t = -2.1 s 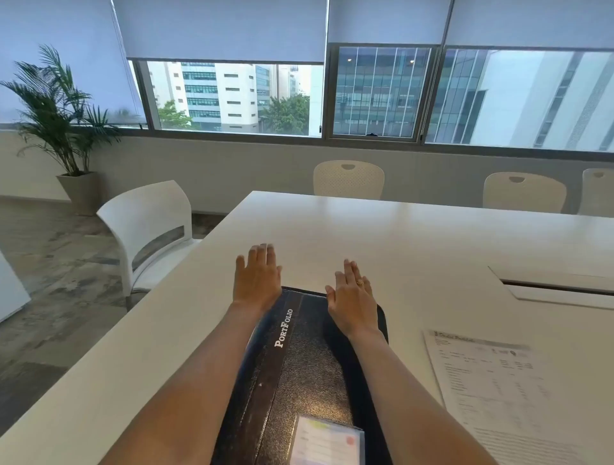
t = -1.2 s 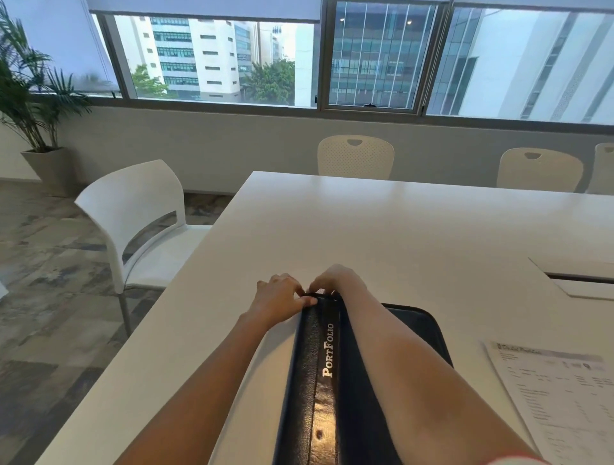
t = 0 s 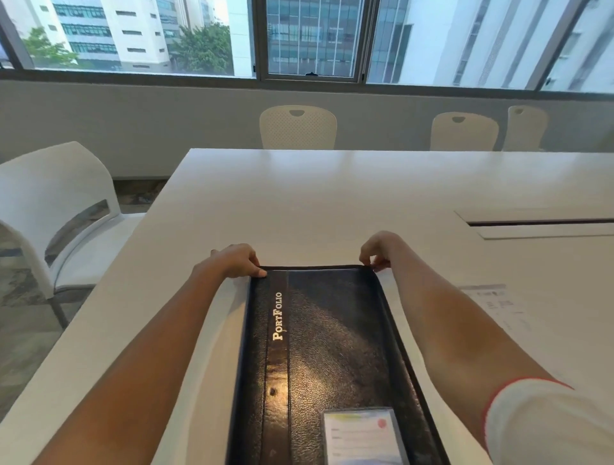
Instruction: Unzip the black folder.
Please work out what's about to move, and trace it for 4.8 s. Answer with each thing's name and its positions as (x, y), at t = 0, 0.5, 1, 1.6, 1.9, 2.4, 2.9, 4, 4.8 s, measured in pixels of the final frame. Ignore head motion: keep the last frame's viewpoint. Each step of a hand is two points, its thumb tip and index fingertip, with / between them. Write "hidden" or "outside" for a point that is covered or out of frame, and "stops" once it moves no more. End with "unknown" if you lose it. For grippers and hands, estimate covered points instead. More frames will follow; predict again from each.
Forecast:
black zippered portfolio folder: (326, 369) (325, 370) (328, 370) (328, 376) (325, 378) (326, 380) (325, 377) (332, 379) (331, 383)
left hand: (265, 272)/(255, 269) (317, 266)/(315, 259) (335, 270)/(334, 268) (357, 294)/(340, 274) (380, 340)/(347, 295) (384, 344)/(345, 296) (424, 407)/(435, 398) (432, 404)/(437, 403) outside
right hand: (368, 268)/(368, 270) (391, 282)/(382, 280) (392, 290)/(384, 290) (401, 315)/(394, 316) (404, 326)/(400, 327) (433, 412)/(426, 408) (442, 425)/(434, 416) outside outside/(408, 437)

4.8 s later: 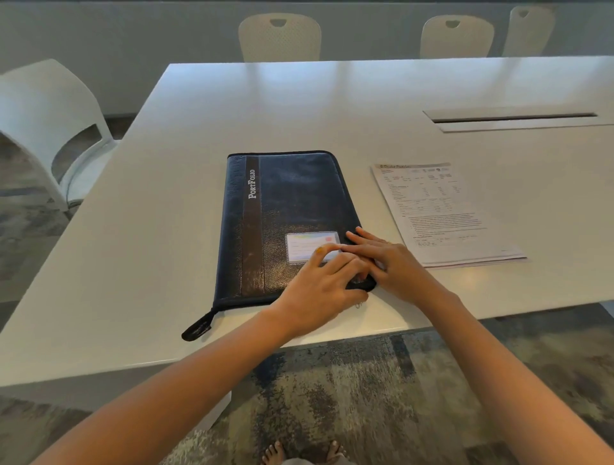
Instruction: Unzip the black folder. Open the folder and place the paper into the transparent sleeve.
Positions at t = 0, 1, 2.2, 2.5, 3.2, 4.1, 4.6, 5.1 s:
black zippered portfolio folder: (290, 219) (289, 217) (288, 217) (297, 216) (297, 215) (300, 215) (280, 211) (226, 228)
left hand: (352, 293)/(362, 294) (339, 291)/(349, 297) (340, 300)/(336, 299) (284, 299)/(281, 300) (220, 319)/(212, 312) (337, 265)/(311, 224) (246, 230)/(233, 196) (111, 259)/(85, 244)
right hand: (356, 261)/(341, 245) (368, 281)/(345, 261) (353, 292)/(334, 265) (378, 276)/(357, 251) (377, 281)/(358, 254) (396, 200)/(393, 190) (313, 225)/(307, 208) (306, 249)/(306, 224)

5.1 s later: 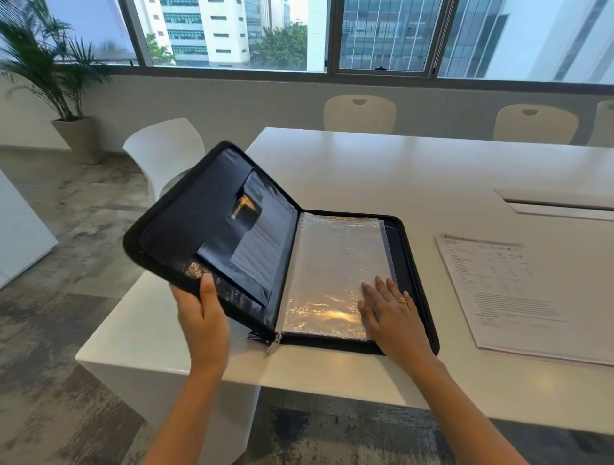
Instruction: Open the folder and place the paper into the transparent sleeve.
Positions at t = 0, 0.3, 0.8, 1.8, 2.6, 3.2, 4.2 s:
stack of printed paper sheets: (513, 292) (513, 292) (513, 292) (513, 292) (525, 296) (576, 209) (541, 192)
left hand: (207, 276)/(191, 260) (195, 293)/(128, 282) (206, 305)/(197, 282) (444, 285)/(425, 272) (486, 304)/(463, 285) (492, 203)/(505, 203) (462, 207)/(476, 197)
right hand: (363, 302)/(366, 279) (363, 303)/(365, 280) (362, 304)/(364, 280) (494, 285)/(511, 279) (552, 287)/(550, 285) (601, 235)/(594, 218) (589, 228)/(579, 213)

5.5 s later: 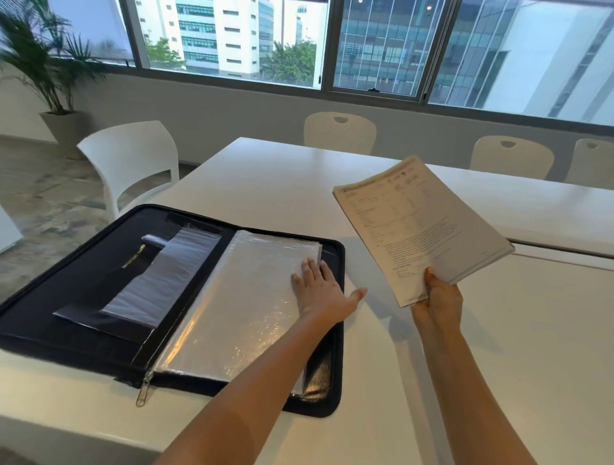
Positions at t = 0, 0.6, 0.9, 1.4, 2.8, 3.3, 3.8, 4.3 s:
black zippered portfolio folder: (197, 292) (200, 282) (214, 267) (222, 263) (227, 269) (227, 270) (224, 268) (223, 266)
stack of printed paper sheets: (417, 228) (406, 240) (404, 241) (427, 261) (421, 255) (402, 257) (400, 288) (395, 291)
left hand: (360, 286)/(320, 259) (343, 314)/(343, 286) (326, 350)/(340, 321) (308, 335)/(304, 320) (317, 291)/(310, 294) (317, 289)/(312, 290) (327, 277)/(306, 284) (297, 263)/(292, 262)
right hand: (423, 271)/(434, 259) (412, 280)/(423, 268) (413, 283)/(422, 270) (441, 305)/(449, 292) (460, 283)/(458, 276) (443, 272)/(440, 267) (451, 308)/(444, 300) (446, 312)/(436, 307)

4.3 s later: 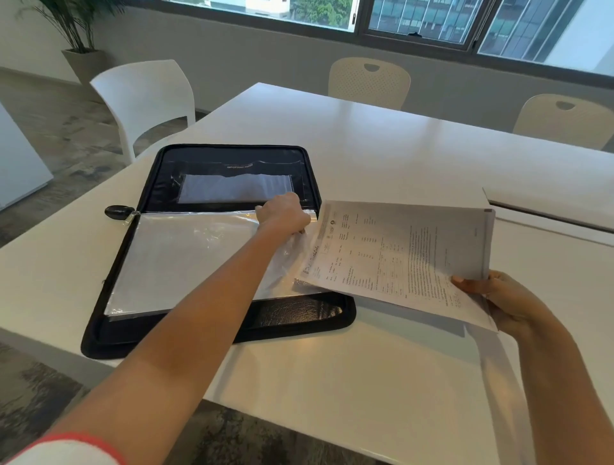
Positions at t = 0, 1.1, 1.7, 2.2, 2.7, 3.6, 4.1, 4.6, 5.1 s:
stack of printed paper sheets: (403, 257) (377, 238) (373, 225) (305, 245) (270, 252) (205, 255) (186, 258) (152, 232) (152, 232)
left hand: (302, 219)/(298, 217) (329, 255)/(312, 237) (319, 263)/(321, 240) (320, 276)/(323, 246) (331, 280)/(322, 248) (331, 277)/(321, 248) (346, 304)/(339, 272) (283, 259)/(290, 245) (147, 182)/(135, 180)
right hand: (455, 283)/(445, 277) (433, 243)/(420, 242) (431, 230)/(421, 232) (369, 247)/(365, 242) (362, 238)/(361, 237) (315, 239)/(311, 245) (323, 258)/(326, 262) (342, 302)/(357, 311) (361, 276)/(372, 288)

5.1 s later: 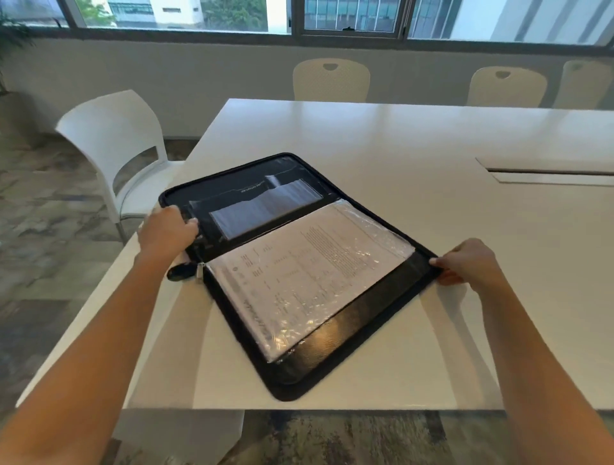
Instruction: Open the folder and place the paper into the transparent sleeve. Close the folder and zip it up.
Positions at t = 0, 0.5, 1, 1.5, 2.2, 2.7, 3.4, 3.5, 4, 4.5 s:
black zippered portfolio folder: (278, 232) (275, 231) (283, 223) (302, 231) (357, 240) (354, 241) (348, 240) (349, 239) (355, 238) (361, 236)
left hand: (191, 220)/(175, 222) (167, 215)/(148, 223) (140, 207)/(131, 214) (233, 159)/(224, 157) (427, 291)/(409, 280) (333, 290)/(340, 284) (268, 300)/(271, 295) (266, 297)/(271, 294) (266, 301)/(271, 300) (375, 314)/(375, 272)
right hand: (429, 260)/(441, 267) (401, 278)/(420, 276) (404, 237)/(414, 238) (392, 207)/(395, 208) (426, 240)/(430, 242) (428, 268)/(430, 259) (273, 299)/(281, 304) (277, 297)/(282, 303) (382, 315)/(382, 322) (439, 320)/(436, 318)

